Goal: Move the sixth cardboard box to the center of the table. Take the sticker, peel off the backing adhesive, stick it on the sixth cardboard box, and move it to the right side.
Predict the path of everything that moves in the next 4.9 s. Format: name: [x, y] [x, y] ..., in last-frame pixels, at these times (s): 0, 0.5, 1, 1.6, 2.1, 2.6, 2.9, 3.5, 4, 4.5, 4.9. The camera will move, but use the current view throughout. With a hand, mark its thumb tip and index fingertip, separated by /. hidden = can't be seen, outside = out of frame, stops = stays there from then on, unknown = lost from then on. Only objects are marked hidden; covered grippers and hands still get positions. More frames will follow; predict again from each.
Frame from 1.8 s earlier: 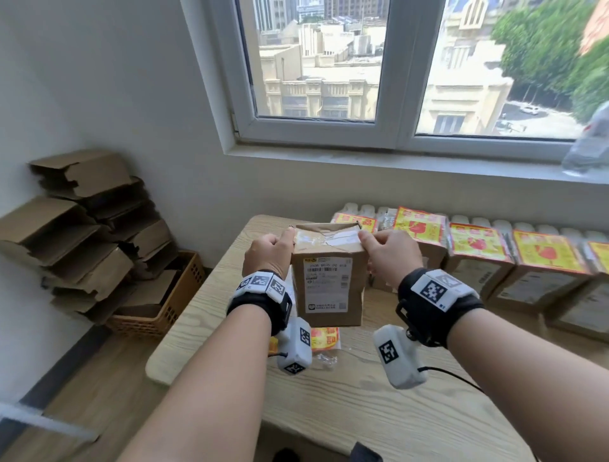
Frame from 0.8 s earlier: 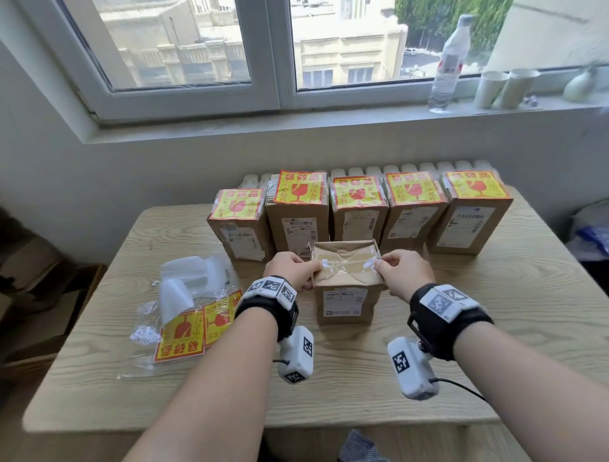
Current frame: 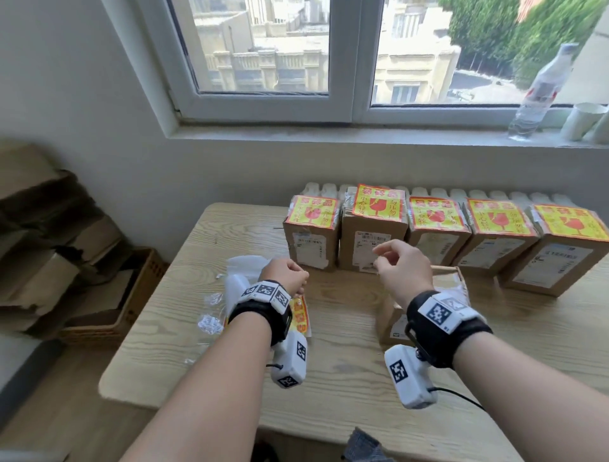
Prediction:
yellow and red fragile sticker: [300, 314] [300, 314] [276, 317] [265, 322] [262, 322] [289, 305] [310, 272] [306, 261] [300, 280] [293, 269] [294, 272]
clear plastic sticker bag: [217, 329] [217, 329] [234, 306] [244, 312] [244, 317] [252, 326] [263, 325] stops
left hand: [303, 273]/[304, 277] [227, 307]/[230, 312] [246, 318]/[251, 303] [252, 316]/[255, 302] [252, 313]/[255, 302] [248, 308]/[256, 304] [270, 279]/[275, 279] [283, 279]/[284, 279] [277, 273]/[278, 272] [278, 255]/[279, 271] [276, 261]/[279, 265]
right hand: [381, 256]/[373, 251] [325, 297]/[312, 300] [295, 321]/[302, 317] [301, 316]/[297, 315] [284, 307]/[286, 313] [311, 303]/[302, 305] [339, 266]/[332, 264] [337, 265]/[331, 262] [323, 288]/[315, 281] [324, 273]/[311, 271] [324, 273]/[312, 271]

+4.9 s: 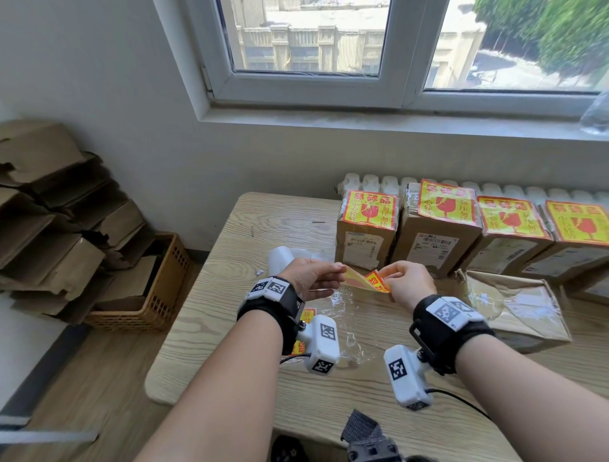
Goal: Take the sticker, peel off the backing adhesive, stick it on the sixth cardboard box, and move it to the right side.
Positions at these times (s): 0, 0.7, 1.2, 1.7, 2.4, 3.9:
yellow and red fragile sticker: [364, 279] [353, 284] [348, 279] [355, 299] [360, 300] [362, 270]
white sticker backing paper: hidden hidden hidden [347, 300] [334, 301] [320, 263]
left hand: [341, 265]/[345, 270] [341, 269]/[344, 271] [344, 276]/[347, 275] [348, 269]/[347, 267] [315, 280]/[341, 273] [301, 241]/[307, 228]
right hand: [387, 278]/[375, 277] [361, 261]/[357, 268] [356, 272]/[352, 275] [357, 274]/[356, 275] [368, 268]/[360, 275] [374, 259]/[368, 254]

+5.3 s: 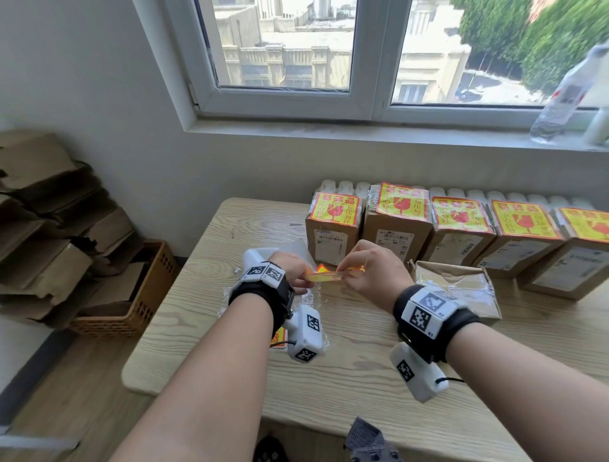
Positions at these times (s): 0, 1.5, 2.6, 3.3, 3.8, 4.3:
taped cardboard box with white label: [457, 291] [457, 291] [457, 291] [448, 313] [448, 312] [445, 306]
yellow and red fragile sticker: [328, 274] [462, 275] [456, 287] [452, 291] stops
left hand: [306, 282]/[313, 275] [438, 285]/[441, 271] [440, 296]/[430, 275] [446, 309]/[422, 272] [444, 297]/[443, 263] [423, 276]/[406, 256]
right hand: [338, 272]/[334, 270] [486, 292]/[482, 277] [481, 300]/[478, 285] [468, 305]/[478, 282] [466, 296]/[468, 266] [479, 281]/[474, 277]

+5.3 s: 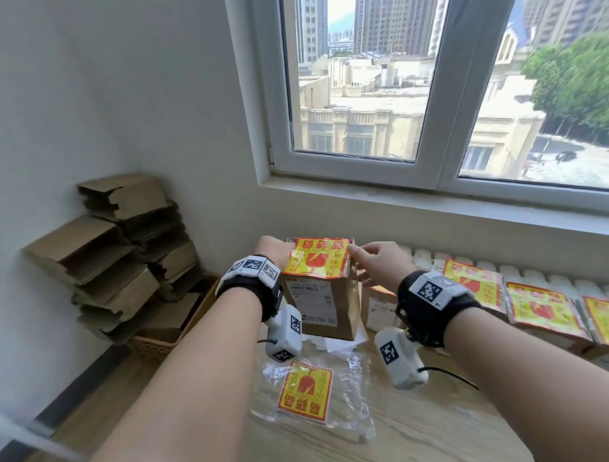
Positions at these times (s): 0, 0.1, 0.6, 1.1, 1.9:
taped cardboard box with white label: [322, 289] [312, 275] [324, 247] [341, 270] [339, 277]
yellow and red fragile sticker: [317, 257] [308, 247] [324, 234] [343, 259] [340, 266]
left hand: [287, 248]/[287, 253] [279, 236]/[279, 243] [302, 221]/[300, 239] [321, 251]/[318, 256] [324, 258]/[319, 255]
right hand: [347, 243]/[348, 263] [336, 236]/[336, 249] [361, 269]/[371, 250] [377, 297]/[380, 256] [372, 289]/[377, 255]

